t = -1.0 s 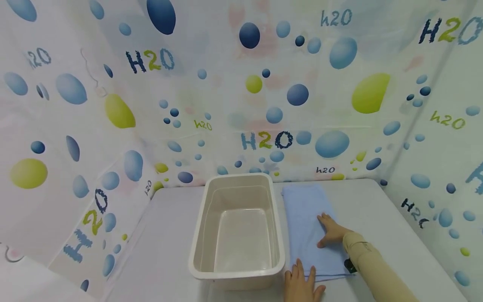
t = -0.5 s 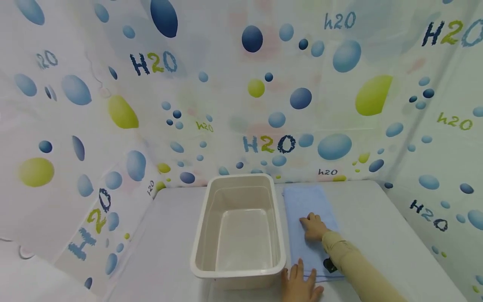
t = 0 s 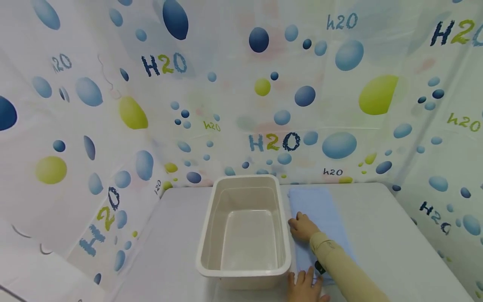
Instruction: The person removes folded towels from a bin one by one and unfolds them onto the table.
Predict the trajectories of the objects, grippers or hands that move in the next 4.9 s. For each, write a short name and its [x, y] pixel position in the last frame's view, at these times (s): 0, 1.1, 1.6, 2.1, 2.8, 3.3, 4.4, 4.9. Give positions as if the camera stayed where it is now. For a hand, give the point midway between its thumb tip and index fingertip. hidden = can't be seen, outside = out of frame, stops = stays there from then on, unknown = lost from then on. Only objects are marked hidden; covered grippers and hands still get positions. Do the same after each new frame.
light blue towel: [319, 232] [321, 233] [321, 233] [322, 234] [324, 231] [325, 230] [333, 231] [339, 231]
left hand: [320, 285] [308, 289] [304, 274] [303, 271] stops
right hand: [285, 226] [292, 222] [297, 222] [299, 221] [324, 219] [334, 217] [359, 224] [375, 225]

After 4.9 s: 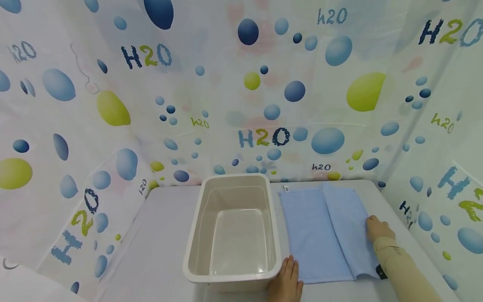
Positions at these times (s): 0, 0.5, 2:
right hand: [364, 226] [373, 224] unknown

